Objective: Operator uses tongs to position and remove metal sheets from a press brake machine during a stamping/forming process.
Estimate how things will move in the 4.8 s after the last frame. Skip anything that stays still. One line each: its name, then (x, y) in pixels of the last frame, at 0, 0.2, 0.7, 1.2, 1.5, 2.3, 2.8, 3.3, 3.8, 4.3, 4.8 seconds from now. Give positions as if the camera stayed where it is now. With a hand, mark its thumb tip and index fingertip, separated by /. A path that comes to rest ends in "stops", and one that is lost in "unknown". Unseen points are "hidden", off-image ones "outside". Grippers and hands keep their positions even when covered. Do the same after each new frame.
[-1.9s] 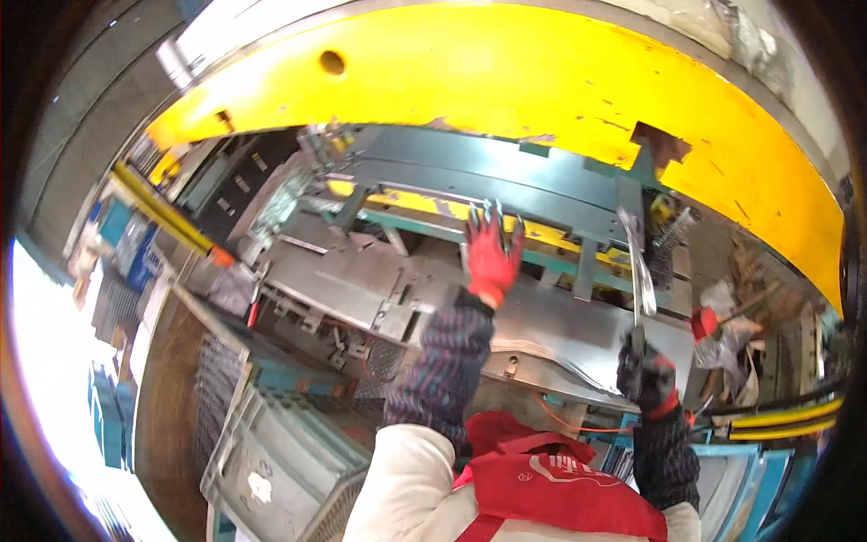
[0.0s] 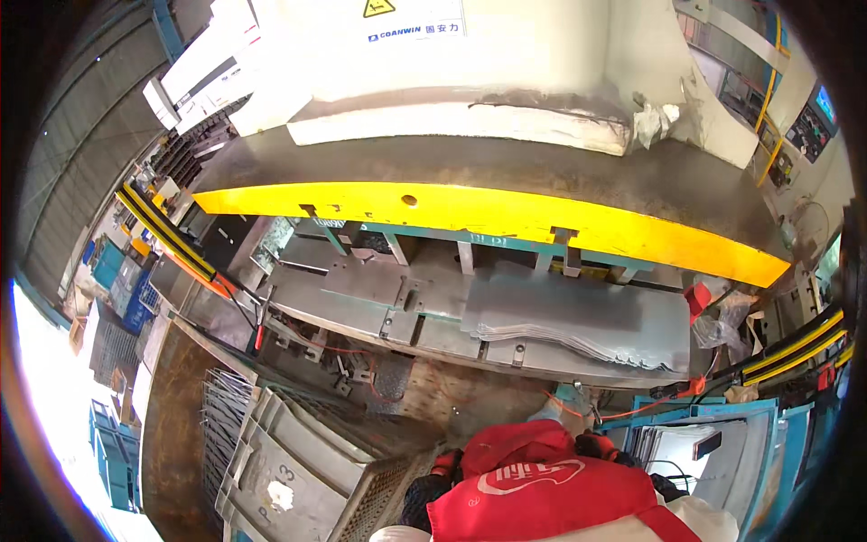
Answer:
silver locking tongs: hidden hidden (629, 376) (615, 227) (590, 216) (598, 204) (606, 269) (615, 314) (634, 351) (653, 384) (657, 409)
notched metal blank: hidden hidden (487, 187) (500, 195) (484, 212) (499, 186) (477, 236) (469, 268) (475, 294) (524, 328) (531, 363)
thin metal offcut strip: hidden hidden hidden hidden hidden hidden hidden hidden hidden (415, 254) (449, 271)
left hand: (463, 459)/(462, 455) (466, 455)/(466, 450) (489, 362)/(486, 359) (470, 187)/(453, 157) (443, 171)/(439, 161) (449, 209)/(442, 191) (451, 252)/(406, 237) (443, 272)/(404, 276) (446, 318)/(443, 305) (473, 332)/(474, 334) (478, 379)/(485, 373)
right hand: (577, 451)/(578, 448) (575, 458)/(578, 450) (630, 423)/(629, 414) (629, 289)/(629, 274) (595, 236)/(602, 220) (617, 249)/(620, 228) (628, 325)/(634, 296) (639, 373)/(647, 340) (655, 405)/(663, 375) (675, 428)/(680, 404) (675, 446)/(670, 443)

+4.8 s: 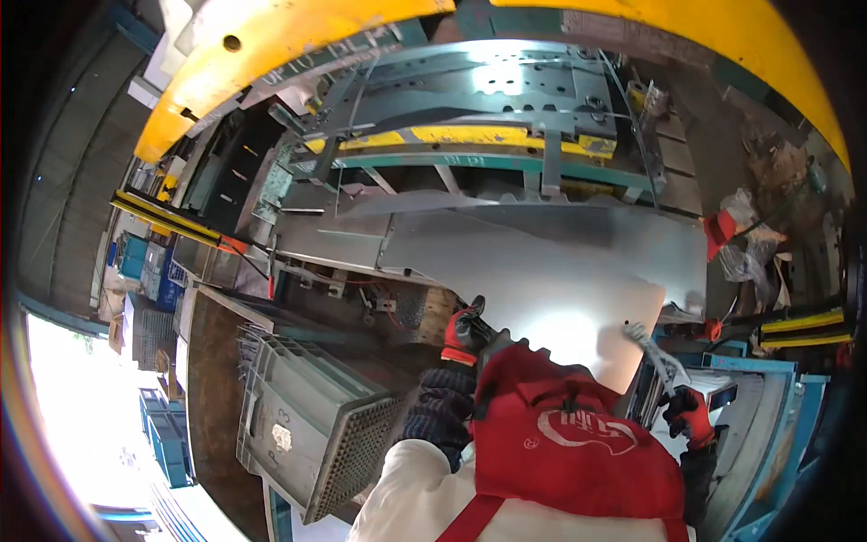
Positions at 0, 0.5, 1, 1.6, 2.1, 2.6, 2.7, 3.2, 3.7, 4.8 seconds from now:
silver locking tongs: (660, 359) (705, 315) (705, 312) (737, 363) (700, 418) (679, 307) (674, 293) (657, 291) (664, 288) (664, 288)
notched metal blank: (522, 291) (513, 317) (504, 318) (564, 290) (593, 244) (584, 235) stops
scrap metal skeleton: (467, 108) (467, 108) (467, 108) (467, 108) (467, 108) (467, 108) (467, 108) (467, 108) (376, 211) (426, 297)
thin metal offcut strip: (413, 202) (413, 202) (413, 202) (413, 202) (413, 202) (413, 202) (413, 202) (379, 167) hidden hidden
left hand: (470, 307)/(478, 300) (476, 355)/(475, 359) (479, 366)/(487, 363) (529, 320)/(535, 316) (580, 244)/(586, 247) (523, 258)/(537, 247) (517, 250)/(530, 233) (442, 149)/(464, 133) (90, 448)/(69, 394) outside/(369, 530)
right hand: (676, 405)/(671, 400) (676, 371)/(664, 368) (663, 380)/(665, 367) (701, 391)/(697, 377) (667, 428)/(665, 416) (654, 352)/(660, 346) (652, 339)/(660, 331) (654, 362)/(668, 351) (598, 312)/(595, 300) (597, 281)/(571, 281)

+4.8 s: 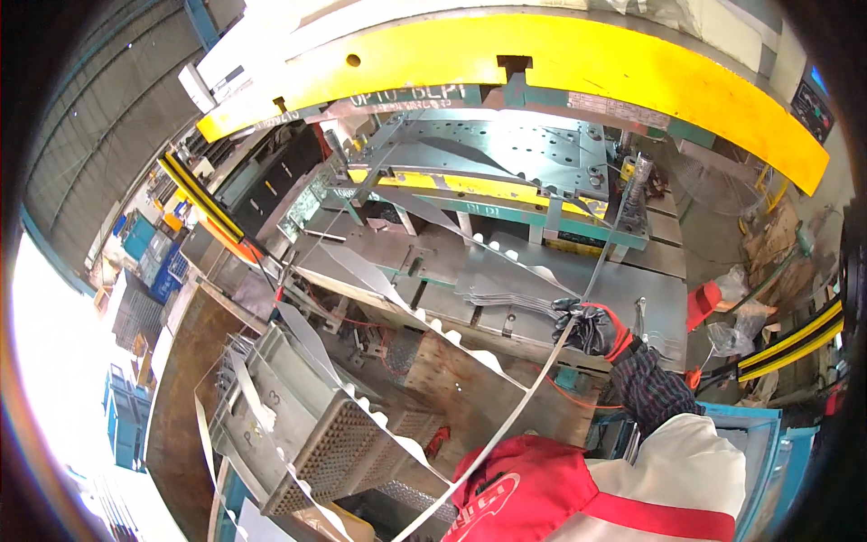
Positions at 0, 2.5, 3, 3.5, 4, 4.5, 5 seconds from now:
left hand: outside/(331, 534) outside/(428, 541) outside outside outside outside outside
right hand: (583, 310)/(561, 310) (447, 472)/(441, 475) (478, 499)/(454, 506) (384, 516)/(381, 511) outside/(360, 539) outside/(387, 539) (382, 527)/(378, 522)

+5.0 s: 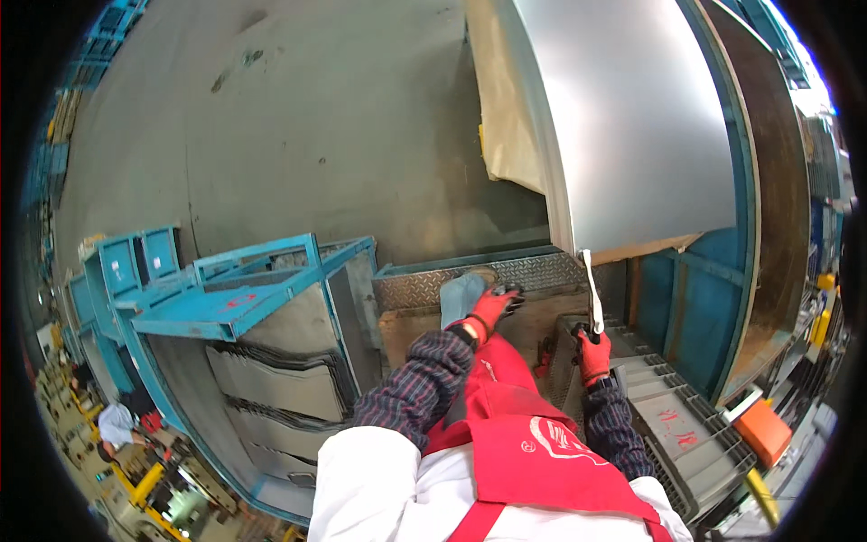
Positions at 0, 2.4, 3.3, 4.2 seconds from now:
dark-handled metal tongs: (593, 298) (639, 275) hidden hidden
large steel sheet: (630, 122) (647, 75) (668, 413) (662, 399)
left hand: (508, 300)/(509, 293) (646, 214)/(644, 224) (531, 220)/(552, 212) (679, 178)/(675, 162)
right hand: (579, 331)/(584, 328) (687, 236)/(678, 228) outside outside

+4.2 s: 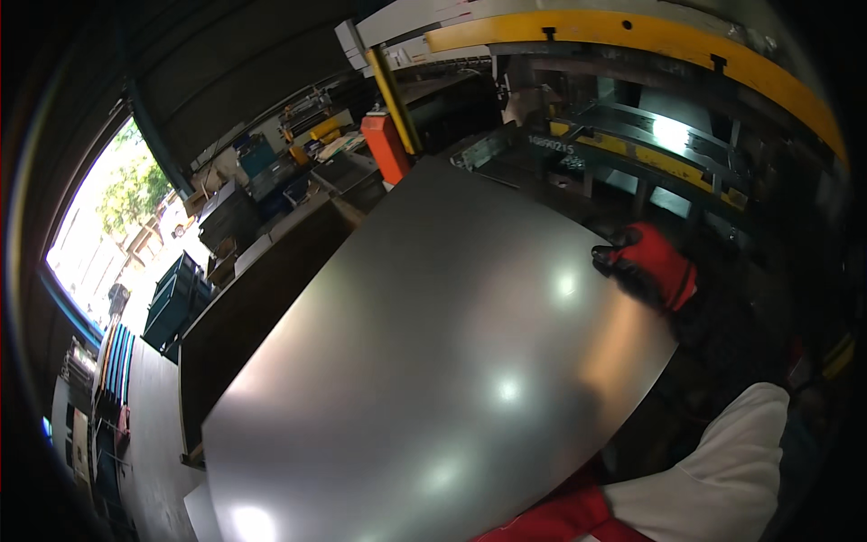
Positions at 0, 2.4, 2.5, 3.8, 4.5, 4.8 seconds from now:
large steel sheet: (433, 373) (609, 239) (608, 241) (609, 232) (583, 259) (597, 244)
left hand: outside (456, 540)/outside (455, 538)/(451, 535) (433, 471)/(446, 475) (436, 493)/(450, 497) (428, 485)/(442, 489)
right hand: (621, 256)/(614, 265) (718, 294)/(710, 291) (719, 291)/(711, 285) (711, 271)/(707, 266) (704, 289)/(701, 289) (710, 265)/(705, 258)

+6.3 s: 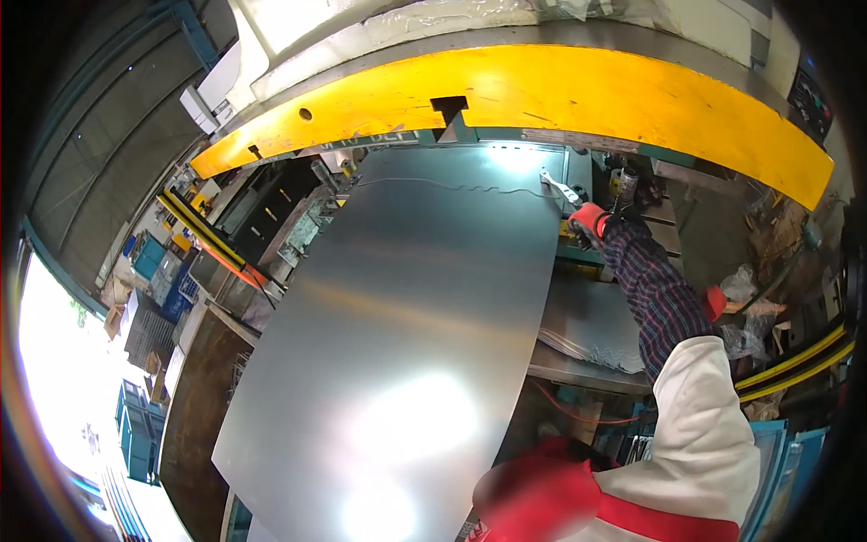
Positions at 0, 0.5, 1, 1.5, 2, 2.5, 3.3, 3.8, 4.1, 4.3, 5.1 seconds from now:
silver locking tongs: (564, 194) (605, 278) (611, 243) (691, 281) (782, 433) (697, 323) (605, 354) (597, 353) stops
large steel sheet: (400, 339) (391, 350) (383, 351) (380, 365) (387, 365) (391, 359) (393, 328) (393, 313) (384, 344) (379, 354) (400, 353)
notched metal blank: (461, 168) (495, 218) (508, 231) (582, 279) (691, 430) (616, 351) (603, 319) stops
orange air blow gun: (690, 396) (690, 396) (690, 396) (690, 396) (690, 396) (690, 396) (690, 396) (677, 397) (681, 405) (684, 402) (621, 361)
left hand: outside outside outside outside (281, 534)/(278, 521) outside (350, 515)/(340, 507) (357, 488)/(349, 479) (318, 535)/(311, 528) outside outside
right hand: (566, 217)/(570, 222) (612, 324)/(613, 316) (599, 281)/(590, 275) (690, 368)/(685, 359) (736, 502)/(743, 474) (693, 382)/(686, 381) (597, 389)/(607, 380) (657, 398)/(661, 397) (690, 404)/(693, 399) (687, 403)/(690, 396) (621, 380)/(613, 347)

